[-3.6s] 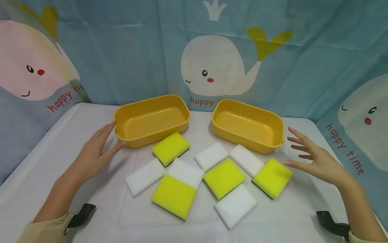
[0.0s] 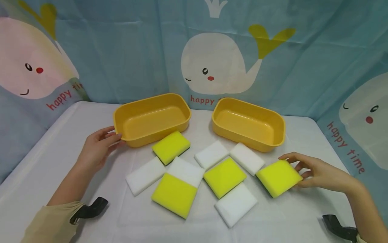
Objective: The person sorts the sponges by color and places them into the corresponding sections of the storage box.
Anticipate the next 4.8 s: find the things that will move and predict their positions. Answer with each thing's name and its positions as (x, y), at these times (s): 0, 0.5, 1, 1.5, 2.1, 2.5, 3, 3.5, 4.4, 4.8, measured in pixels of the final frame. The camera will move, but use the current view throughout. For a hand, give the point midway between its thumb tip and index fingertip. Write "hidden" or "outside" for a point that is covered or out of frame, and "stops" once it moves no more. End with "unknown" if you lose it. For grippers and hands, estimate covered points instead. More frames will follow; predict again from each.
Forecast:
yellow sponge with green scouring pad: (279, 178) (282, 177) (282, 173) (274, 165) (256, 157) (244, 147) (230, 137) (221, 130) (207, 119) (199, 117)
right hand: (284, 174) (288, 174) (289, 170) (281, 163) (264, 156) (253, 148) (239, 138) (230, 131) (216, 120) (208, 117)

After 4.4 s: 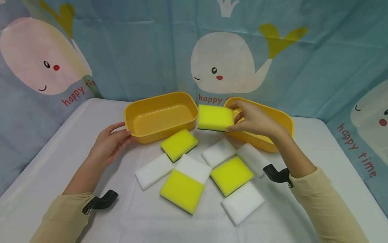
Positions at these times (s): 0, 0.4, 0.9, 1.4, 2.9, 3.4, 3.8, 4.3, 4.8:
yellow sponge with green scouring pad: (215, 117) (207, 115) (199, 111) (189, 108) (175, 104) (177, 113) stops
right hand: (224, 119) (216, 116) (207, 112) (195, 108) (182, 104) (184, 104) (186, 106) (189, 112) (194, 119)

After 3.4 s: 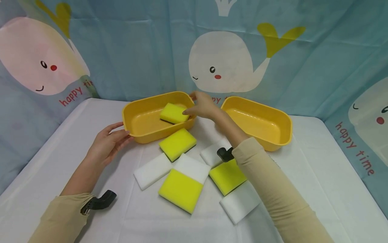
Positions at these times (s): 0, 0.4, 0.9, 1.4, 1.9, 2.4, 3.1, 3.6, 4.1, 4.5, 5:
right hand: (182, 104) (184, 106) (188, 112) (192, 119) (202, 131) (213, 140) (228, 157) (228, 165) (230, 172) (230, 173) (233, 170)

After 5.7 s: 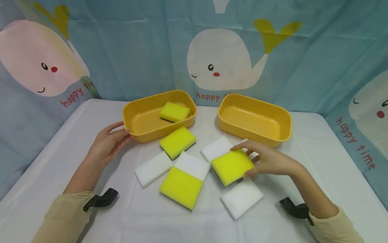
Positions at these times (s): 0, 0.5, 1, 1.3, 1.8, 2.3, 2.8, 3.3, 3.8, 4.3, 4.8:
yellow sponge with green scouring pad: (232, 167) (230, 163) (225, 158) (221, 155) (215, 149) (209, 145) (204, 140) (199, 136) (194, 129) (187, 126) (181, 123)
right hand: (233, 164) (231, 161) (227, 156) (223, 153) (218, 147) (212, 143) (207, 139) (202, 135) (198, 129) (193, 125) (186, 122)

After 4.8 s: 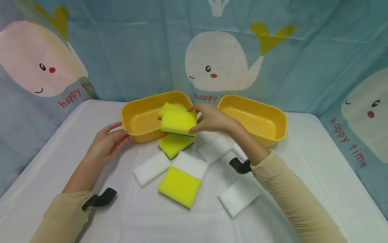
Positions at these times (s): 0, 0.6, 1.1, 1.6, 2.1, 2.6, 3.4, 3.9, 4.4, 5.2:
yellow sponge with green scouring pad: (179, 123) (171, 120) (163, 118) (156, 116) (151, 113) (146, 112) (141, 112) (144, 122) stops
right hand: (184, 122) (175, 120) (167, 118) (161, 116) (156, 113) (151, 116) (143, 115) (142, 117) (151, 112) (153, 126)

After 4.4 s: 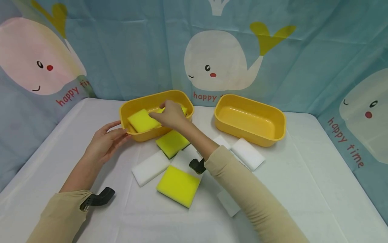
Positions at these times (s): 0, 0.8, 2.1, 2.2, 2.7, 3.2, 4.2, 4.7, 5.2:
right hand: (150, 111) (152, 125) (165, 159) (166, 162) (167, 172) (167, 177) (166, 186) (166, 183) (165, 180)

